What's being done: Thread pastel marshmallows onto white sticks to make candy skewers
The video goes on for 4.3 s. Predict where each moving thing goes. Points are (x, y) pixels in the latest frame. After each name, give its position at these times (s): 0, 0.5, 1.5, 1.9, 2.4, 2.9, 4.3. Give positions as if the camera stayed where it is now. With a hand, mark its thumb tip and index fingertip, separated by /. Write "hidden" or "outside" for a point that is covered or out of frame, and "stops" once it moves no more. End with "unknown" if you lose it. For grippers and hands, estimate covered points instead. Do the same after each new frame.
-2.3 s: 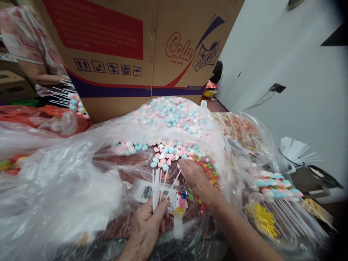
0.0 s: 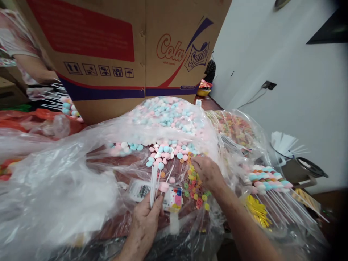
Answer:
right hand: (191, 163)/(187, 165) (187, 165)/(183, 167) (186, 164)/(183, 166) (183, 166)/(180, 169) (182, 165)/(180, 167) (179, 167)/(179, 173) (173, 164)/(166, 161)

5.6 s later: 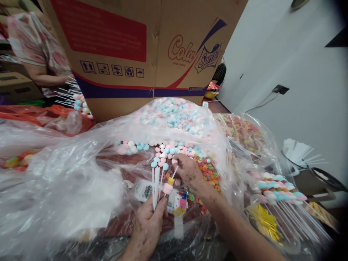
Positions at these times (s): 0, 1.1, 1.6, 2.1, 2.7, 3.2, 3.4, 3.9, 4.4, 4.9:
blue marshmallow: hidden (181, 168) (180, 168) (183, 163) (183, 166) (178, 169) (177, 172) (169, 179) stops
right hand: (176, 164)/(171, 161) (185, 165)/(180, 165) (185, 170)/(180, 171) (184, 166)/(182, 164) (184, 166)/(183, 162) (182, 171)/(175, 164) (182, 176)/(173, 167) (180, 174)/(172, 165) (188, 164)/(187, 167) (184, 171)/(180, 172)

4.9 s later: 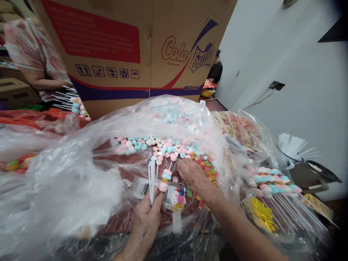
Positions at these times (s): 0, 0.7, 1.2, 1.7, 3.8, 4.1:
orange gummy ring: hidden (179, 164) (170, 171) (172, 171) (173, 170) hidden
right hand: (181, 169)/(178, 170) (180, 164)/(178, 162) (176, 175)/(166, 170) (184, 165)/(176, 162) (184, 165)/(180, 167) (181, 162)/(182, 160)

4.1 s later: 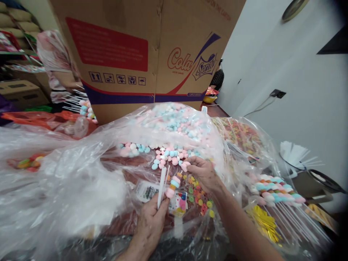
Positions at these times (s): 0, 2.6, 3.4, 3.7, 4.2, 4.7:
right hand: (185, 166)/(185, 164) (294, 177)/(286, 167) (170, 188)/(172, 196) (193, 163)/(189, 167) (178, 164)/(178, 161) (185, 173)/(178, 173)

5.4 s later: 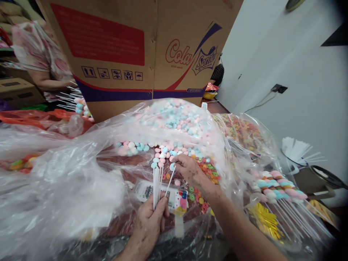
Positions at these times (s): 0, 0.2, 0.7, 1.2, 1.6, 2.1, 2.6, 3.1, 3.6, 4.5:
bunch of white sticks: (157, 188) (157, 188) (156, 188) (163, 186) (163, 187) (163, 187) (162, 186) (160, 187) (161, 187) (165, 188)
blue marshmallow: (172, 167) (173, 168) (173, 171) (182, 165) (183, 164) (180, 168) (177, 175) (169, 185) (171, 185) (174, 185)
left hand: (169, 196)/(167, 212) (169, 196)/(167, 212) (169, 195)/(167, 211) (169, 197)/(171, 206) (168, 197)/(169, 209) (169, 198)/(168, 214) (167, 196)/(167, 209) (167, 196)/(169, 206) (167, 196)/(168, 207) (168, 198)/(172, 203)
right hand: (176, 166)/(172, 166) (175, 167)/(172, 169) (177, 172)/(173, 171) (182, 166)/(179, 163) (183, 166)/(181, 160) (182, 171)/(177, 165) (179, 179)/(170, 171) (194, 162)/(191, 164) (195, 162)/(192, 163) (182, 169)/(182, 166)

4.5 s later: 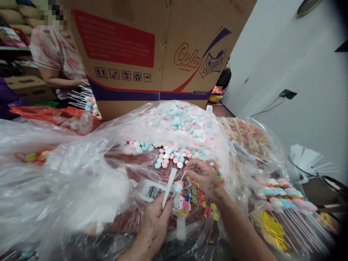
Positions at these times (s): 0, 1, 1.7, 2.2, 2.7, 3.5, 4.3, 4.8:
bunch of white sticks: (169, 188) (160, 187) (157, 186) (157, 187) (157, 187) (157, 187) (165, 190) (167, 190)
white skewer stick: (179, 183) (173, 182) (171, 180) (171, 180) (171, 179) (172, 181) (179, 185) (180, 185)
blue marshmallow: (177, 186) (172, 184) (170, 183) (170, 183) (170, 183) (171, 184) (177, 188) (178, 188)
left hand: (171, 199)/(175, 205) (169, 196)/(168, 206) (170, 194)/(167, 211) (171, 194)/(167, 210) (171, 196)/(167, 208) (172, 196)/(167, 211) (174, 201)/(174, 205) (173, 201)/(173, 210)
right hand: (186, 171)/(186, 168) (191, 168)/(190, 166) (183, 168)/(183, 174) (189, 177)/(189, 180) (177, 175)/(174, 180) (202, 172)/(200, 176) (190, 169)/(188, 165) (191, 176)/(186, 173)

